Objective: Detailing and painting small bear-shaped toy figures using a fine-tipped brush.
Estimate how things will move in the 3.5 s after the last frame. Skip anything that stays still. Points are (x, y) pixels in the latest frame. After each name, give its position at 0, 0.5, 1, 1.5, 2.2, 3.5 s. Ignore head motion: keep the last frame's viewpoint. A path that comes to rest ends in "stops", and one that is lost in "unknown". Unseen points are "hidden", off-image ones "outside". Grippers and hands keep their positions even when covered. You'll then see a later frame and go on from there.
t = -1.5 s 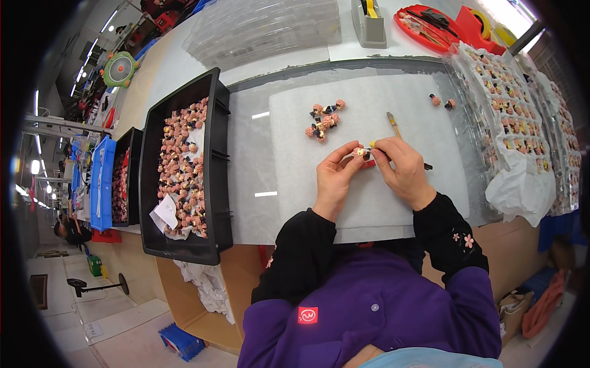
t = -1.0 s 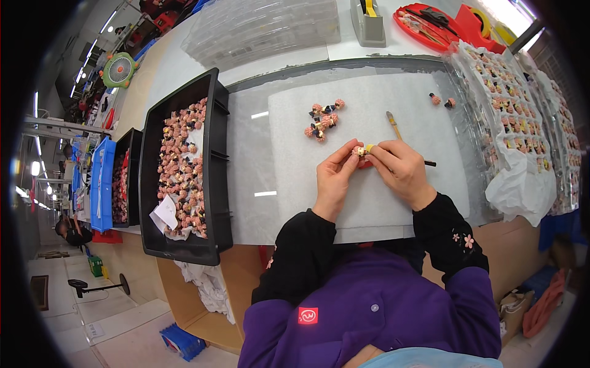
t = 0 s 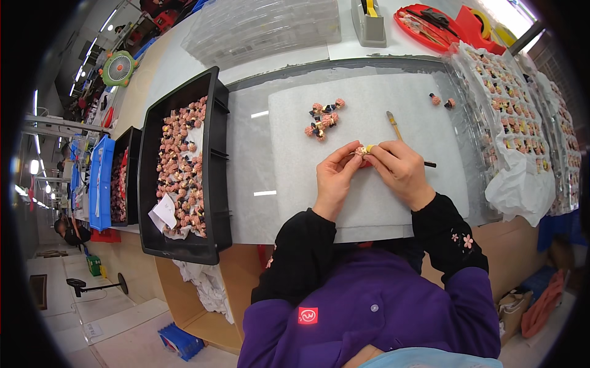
small pink and black toy figure: (361, 151) (362, 151) (364, 157) (365, 163) (366, 157) (365, 158)
thin dark-handled detailing tool: (400, 158) (400, 158) (400, 159) (401, 158) (430, 140) (402, 165)

